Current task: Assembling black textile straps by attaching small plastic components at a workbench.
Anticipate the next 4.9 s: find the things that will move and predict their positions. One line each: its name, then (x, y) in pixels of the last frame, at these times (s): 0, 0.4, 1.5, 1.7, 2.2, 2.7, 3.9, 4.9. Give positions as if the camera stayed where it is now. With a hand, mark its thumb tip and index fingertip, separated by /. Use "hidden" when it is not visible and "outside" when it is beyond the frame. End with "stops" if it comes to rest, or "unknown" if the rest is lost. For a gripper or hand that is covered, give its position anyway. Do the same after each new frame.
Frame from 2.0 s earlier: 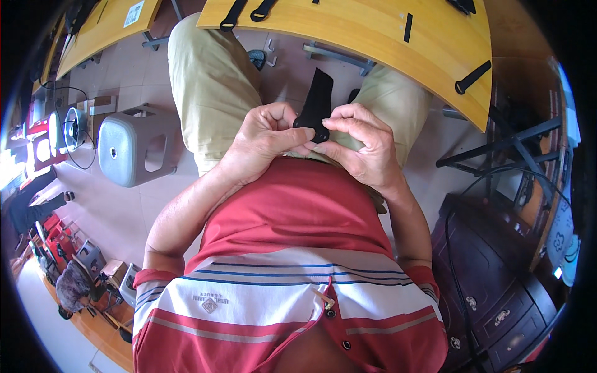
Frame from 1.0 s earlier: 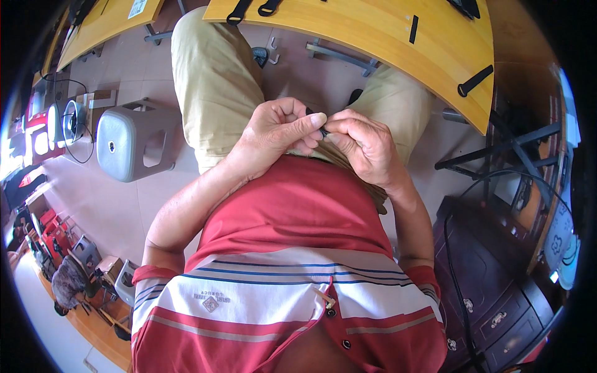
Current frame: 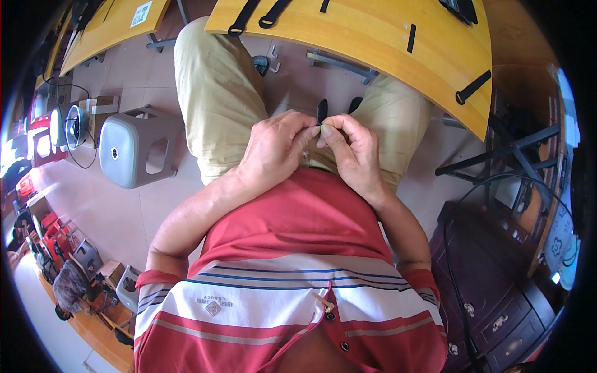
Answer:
stack of black hook-and-loop straps: (322, 113) (322, 111) (307, 117) (307, 111) (314, 115) (316, 123) (277, 123) (293, 115)
black strap with loop end: hidden hidden hidden hidden hidden (422, 136) outside outside
left hand: (314, 132)/(311, 124) (315, 126)/(312, 119) (306, 133)/(305, 133) (308, 128)/(303, 129) (316, 119)/(306, 119) (244, 128)/(250, 137) (261, 123)/(260, 134) (284, 117)/(281, 124)
right hand: (326, 128)/(322, 129) (325, 124)/(323, 125) (318, 127)/(318, 122) (318, 123)/(317, 120) (321, 117)/(317, 120) (476, 146)/(466, 140) outside outside

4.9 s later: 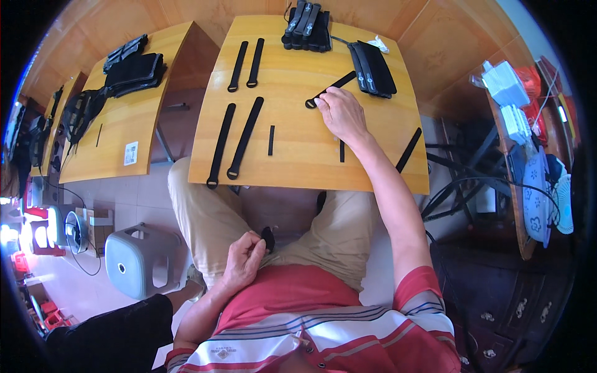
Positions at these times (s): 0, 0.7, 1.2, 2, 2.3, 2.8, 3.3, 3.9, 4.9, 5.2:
black strap with loop end: (331, 89) (315, 88) (316, 79) (321, 90) (319, 89) (320, 84) (310, 74) (289, 63) (279, 61) (282, 71)
left hand: (262, 242)/(261, 247) (261, 239)/(260, 245) (263, 239)/(261, 245) (263, 238)/(261, 244) (264, 238)/(261, 243) (263, 237)/(261, 244) (262, 236)/(261, 243) (262, 236)/(261, 242) (262, 237)/(261, 243) (274, 241)/(269, 246)
right hand: (318, 102)/(323, 101) (335, 90)/(333, 86) (342, 91)/(343, 88) (340, 89)/(349, 81) (340, 90)/(346, 79) (340, 92)/(343, 79) (339, 82)/(340, 79) (310, 80)/(314, 76) (297, 80)/(309, 77) (278, 231)/(269, 207)

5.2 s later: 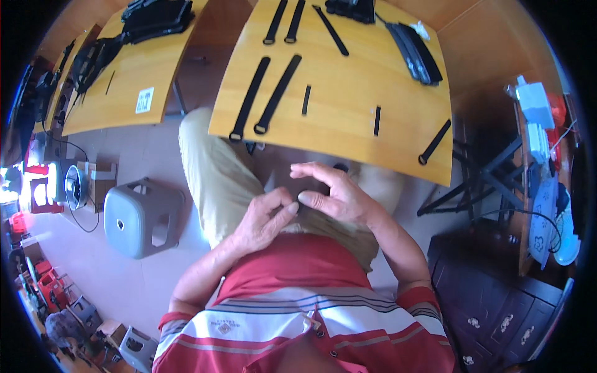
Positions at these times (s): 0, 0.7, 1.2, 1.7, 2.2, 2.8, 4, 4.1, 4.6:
stack of black hook-and-loop straps: (298, 203) (331, 216) (336, 228) (337, 223) (336, 212) (334, 202) (329, 218) (327, 218) (363, 210)
left hand: (295, 207)/(289, 212) (318, 206)/(309, 201) (330, 212)/(324, 210) (338, 209)/(331, 202) (333, 211)/(328, 204) (329, 207)/(325, 203) (325, 211)/(315, 211) (321, 213)/(316, 213) (270, 221)/(274, 218)
right hand: (302, 197)/(295, 169) (341, 205)/(334, 198) (353, 207)/(342, 204) (355, 205)/(346, 205) (347, 211)/(341, 207) (340, 208)/(339, 207) (339, 216)/(331, 217) (333, 222)/(329, 215) (414, 193)/(404, 196)

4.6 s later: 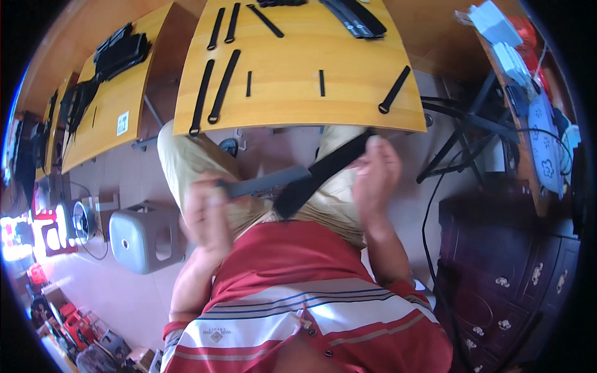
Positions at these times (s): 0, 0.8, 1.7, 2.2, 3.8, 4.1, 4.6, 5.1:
stack of black hook-and-loop straps: (325, 171) (405, 170) (401, 170) (391, 170) (328, 170) (329, 172) (326, 171) (323, 169)
black strap with loop end: (264, 183) (304, 7) (318, 38) (324, 36) (333, 45) stops
left hand: (217, 189)/(223, 188) outside (331, 61)/(329, 57) (339, 61)/(331, 57) (337, 166)/(336, 152) (329, 164)/(333, 153) (316, 163)/(322, 153) (317, 164)/(316, 162)
right hand: (376, 140)/(365, 146) (456, 166)/(447, 161) (444, 163)/(436, 160) (436, 159)/(425, 157) (345, 162)/(337, 162) (340, 168)/(338, 163) (332, 168)/(329, 163) (330, 173)/(324, 170)

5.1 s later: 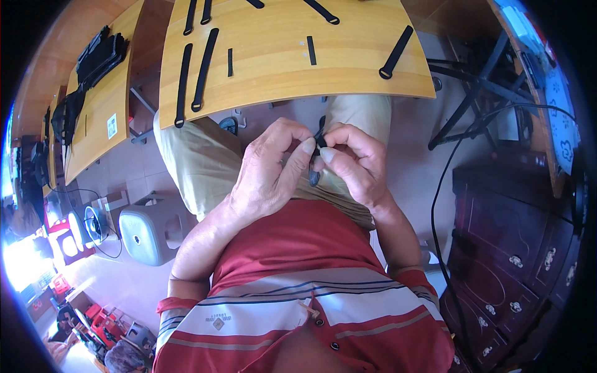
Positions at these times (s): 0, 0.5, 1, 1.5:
stack of black hook-and-loop straps: (317, 149) (315, 155) (307, 136) (249, 133)
left hand: (310, 145)/(308, 141) (302, 141)/(302, 142) (298, 137)/(294, 137) (182, 146)/(197, 145)
right hand: (326, 153)/(319, 150) (329, 155)/(324, 156) (306, 143)/(311, 131) (408, 129)/(400, 126)

